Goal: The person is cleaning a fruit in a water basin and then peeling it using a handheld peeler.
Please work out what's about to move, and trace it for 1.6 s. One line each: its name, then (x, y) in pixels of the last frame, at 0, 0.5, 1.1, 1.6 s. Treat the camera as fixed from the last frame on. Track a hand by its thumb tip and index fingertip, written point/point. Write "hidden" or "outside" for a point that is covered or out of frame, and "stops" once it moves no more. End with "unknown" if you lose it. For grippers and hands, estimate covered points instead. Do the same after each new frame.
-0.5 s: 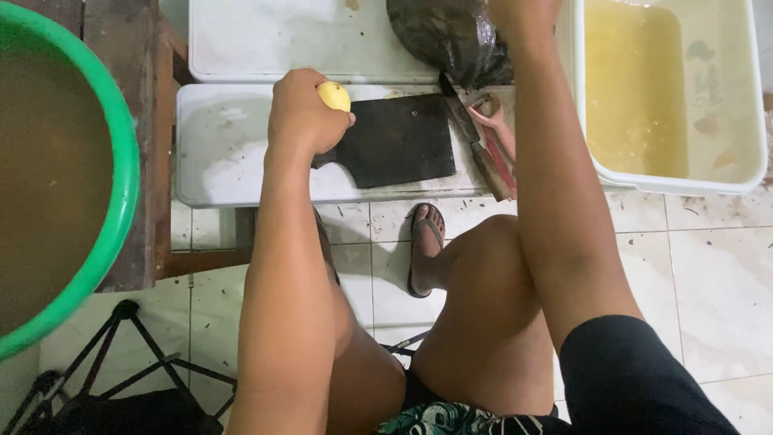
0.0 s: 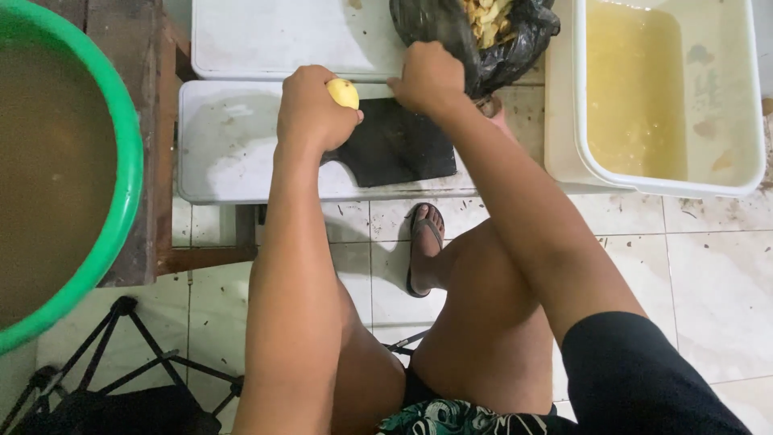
peeled yellow fruit: (342, 94) (341, 94) (348, 98) (388, 125)
left hand: (360, 117)/(341, 99) (359, 117)/(339, 94) (366, 120)/(345, 103) (406, 139)/(374, 127)
right hand: (389, 83)/(413, 87) (384, 88)/(388, 76) (408, 44)/(395, 40) (531, 8)/(534, 18)

